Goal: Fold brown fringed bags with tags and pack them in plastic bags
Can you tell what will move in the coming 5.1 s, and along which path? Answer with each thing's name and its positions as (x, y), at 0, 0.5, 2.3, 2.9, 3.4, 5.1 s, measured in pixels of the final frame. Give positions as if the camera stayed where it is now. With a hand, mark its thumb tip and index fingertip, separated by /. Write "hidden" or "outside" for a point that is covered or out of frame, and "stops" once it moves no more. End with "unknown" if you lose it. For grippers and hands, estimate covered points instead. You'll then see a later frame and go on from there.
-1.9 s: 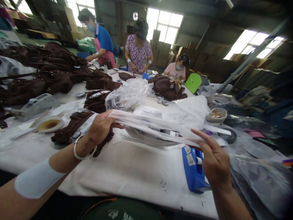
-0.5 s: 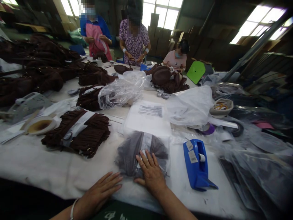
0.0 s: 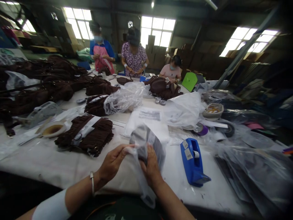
brown fringed bag in plastic sleeve: (146, 149) (144, 152) hidden (146, 156) (146, 156) (145, 152)
left hand: (128, 150)/(133, 148) (168, 187)/(176, 183) unknown
right hand: (141, 160)/(146, 146) (140, 208)/(136, 196) (178, 116)/(176, 120) (170, 121)/(168, 127) (160, 119)/(160, 122) (168, 160)/(166, 161)

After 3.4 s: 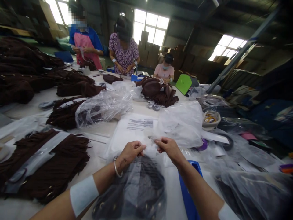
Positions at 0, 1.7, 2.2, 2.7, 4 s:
brown fringed bag in plastic sleeve: (133, 189) (133, 184) (132, 186) (134, 182) (134, 182)
left hand: (148, 147)/(143, 151) outside outside outside outside
right hand: (155, 142)/(155, 145) outside/(164, 216) unknown

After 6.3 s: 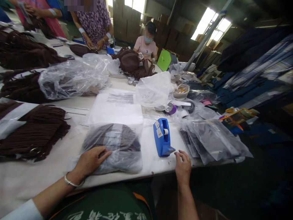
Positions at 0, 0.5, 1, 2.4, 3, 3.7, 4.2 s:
brown fringed bag in plastic sleeve: (113, 147) (112, 148) (108, 148) (106, 150) (105, 148) (109, 151) (105, 160)
piece of clear tape: (175, 153) (172, 155) (112, 142) (96, 153) hidden hidden hidden
left hand: (110, 152)/(105, 155) (109, 153)/(105, 156) (108, 154)/(104, 156) (88, 157)/(85, 158) (97, 150)/(102, 139) (88, 147)/(90, 141) (67, 157)/(81, 155)
right hand: (177, 152)/(175, 153) (175, 157)/(183, 152) (118, 155)/(111, 140) (100, 146)/(104, 143) (115, 146)/(116, 133) (132, 140)/(136, 136) (141, 152)/(138, 149)

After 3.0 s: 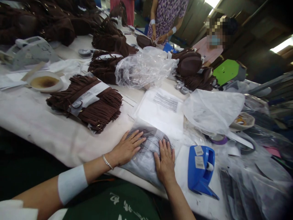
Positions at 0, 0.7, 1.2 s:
brown fringed bag in plastic sleeve: (147, 152) (150, 156) (147, 165)
left hand: (140, 148)/(147, 140) (137, 143)/(136, 136) (122, 146)/(129, 148)
right hand: (156, 154)/(161, 141) (176, 158)/(176, 152) (183, 178)/(178, 171)

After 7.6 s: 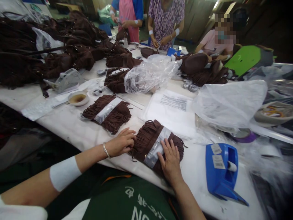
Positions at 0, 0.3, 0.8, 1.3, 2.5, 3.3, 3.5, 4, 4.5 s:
brown fringed bag with wrapped strap: (158, 147) (157, 147) (163, 145) (168, 153) (144, 172) (150, 194) (163, 171) (164, 148) (168, 146)
left hand: (131, 148)/(133, 148) (134, 134)/(141, 129) (153, 131)/(156, 124) (159, 130)/(162, 125) (133, 148)/(133, 138) (128, 152)/(135, 141) (154, 154)/(159, 142) (151, 130)/(154, 124) (149, 120)/(150, 121)
right hand: (160, 153)/(161, 142) (171, 147)/(176, 136) (169, 142)/(174, 134) (170, 143)/(178, 134) (161, 152)/(167, 141) (174, 153)/(180, 141) (164, 154)/(172, 141) (175, 144)/(178, 134) (171, 143)/(176, 134)

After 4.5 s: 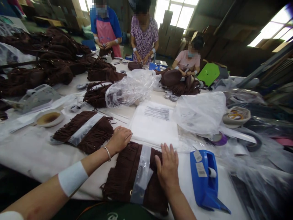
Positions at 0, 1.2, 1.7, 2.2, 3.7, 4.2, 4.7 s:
brown fringed bag with wrapped strap: (140, 175) (147, 174) (147, 174) (147, 174) (147, 174) hidden hidden
clear plastic bag with printed text: (155, 123) (155, 122) (154, 124) (152, 126) (174, 129) (171, 137) (155, 129)
left hand: (132, 137)/(134, 137) (152, 134)/(149, 134) (150, 129)/(154, 128) (126, 127)/(128, 124) (162, 128)/(169, 123) (164, 131)/(163, 133) (149, 131)/(159, 128)
right hand: (156, 159)/(160, 148) (156, 136)/(154, 136) (156, 143)/(154, 141) (184, 148)/(186, 141) (184, 134)/(186, 119) (200, 143)/(205, 132) (196, 149)/(193, 139)

